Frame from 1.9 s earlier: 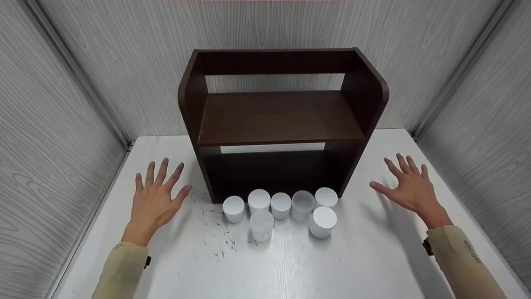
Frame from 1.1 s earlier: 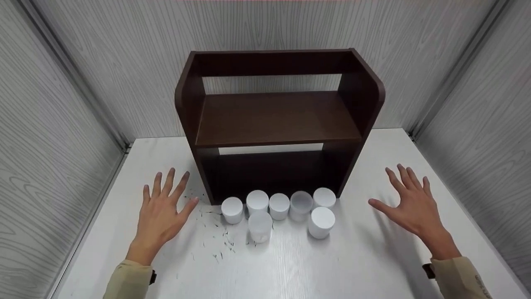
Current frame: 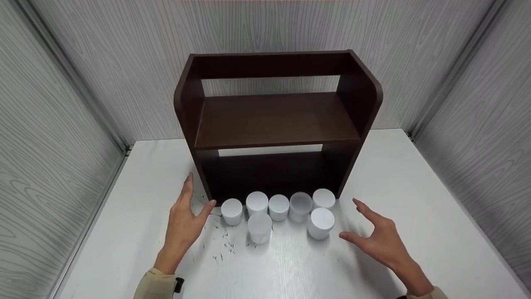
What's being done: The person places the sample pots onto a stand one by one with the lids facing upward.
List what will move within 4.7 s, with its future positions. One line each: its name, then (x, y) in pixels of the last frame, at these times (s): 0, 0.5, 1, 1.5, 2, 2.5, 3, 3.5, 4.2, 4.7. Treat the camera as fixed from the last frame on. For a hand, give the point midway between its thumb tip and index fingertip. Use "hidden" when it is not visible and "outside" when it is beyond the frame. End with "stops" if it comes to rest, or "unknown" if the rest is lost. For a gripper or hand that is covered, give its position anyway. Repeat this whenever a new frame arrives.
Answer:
left hand: (199, 184) (199, 176) (201, 169) (202, 167) stops
right hand: (343, 212) (331, 217) (325, 217) (322, 218) (320, 217) (319, 217) (320, 217) (319, 217) (318, 217) (318, 208)

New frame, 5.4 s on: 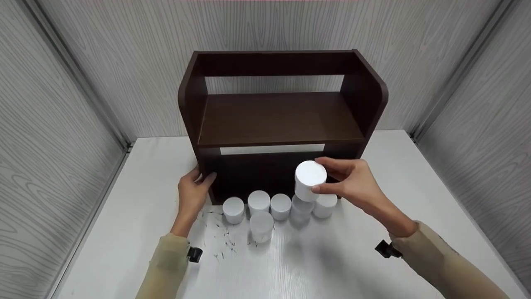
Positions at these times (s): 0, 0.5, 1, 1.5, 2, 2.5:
white lidded sample pot: (309, 181) (292, 150) (272, 122) (252, 107) (239, 102) (231, 95)
right hand: (311, 171) (293, 138) (271, 108) (248, 92) (237, 86) (228, 80)

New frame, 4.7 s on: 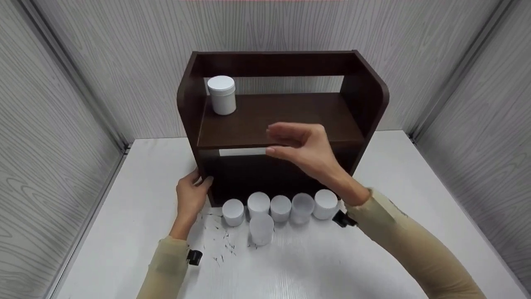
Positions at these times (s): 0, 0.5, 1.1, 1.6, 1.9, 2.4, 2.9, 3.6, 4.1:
right hand: (264, 136) (303, 181) (333, 194) (337, 198) (335, 197) (332, 196) (329, 196) stops

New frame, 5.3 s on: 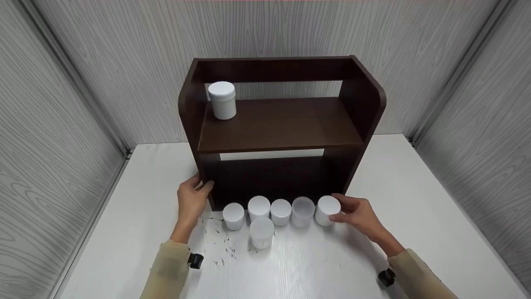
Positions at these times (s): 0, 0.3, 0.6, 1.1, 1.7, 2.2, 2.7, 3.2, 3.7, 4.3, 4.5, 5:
white lidded sample pot: (327, 211) (327, 211) (328, 212) (329, 212) (331, 208) (328, 206) (327, 204) (325, 199) (316, 189) (298, 167) (291, 158) (269, 139)
right hand: (327, 201) (327, 202) (328, 203) (328, 203) (329, 200) (329, 197) (327, 195) (325, 188) (316, 179) (297, 154) (290, 144) (267, 125)

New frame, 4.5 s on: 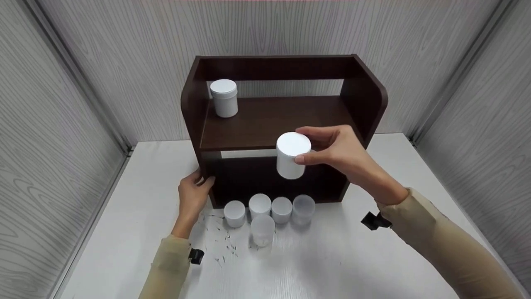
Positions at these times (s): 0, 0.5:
white lidded sample pot: (293, 155) (271, 137)
right hand: (292, 142) (270, 123)

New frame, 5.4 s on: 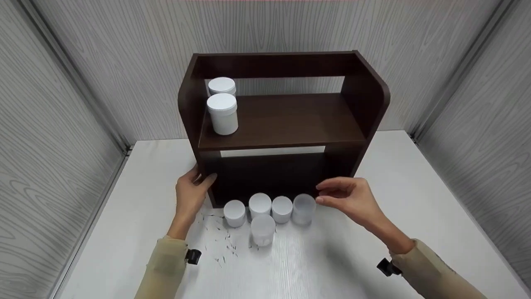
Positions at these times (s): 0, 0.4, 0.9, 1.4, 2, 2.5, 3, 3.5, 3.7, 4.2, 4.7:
right hand: (314, 191) (320, 200) (321, 205) (319, 205) (310, 200) (304, 199) (303, 200) (304, 201) (306, 202) stops

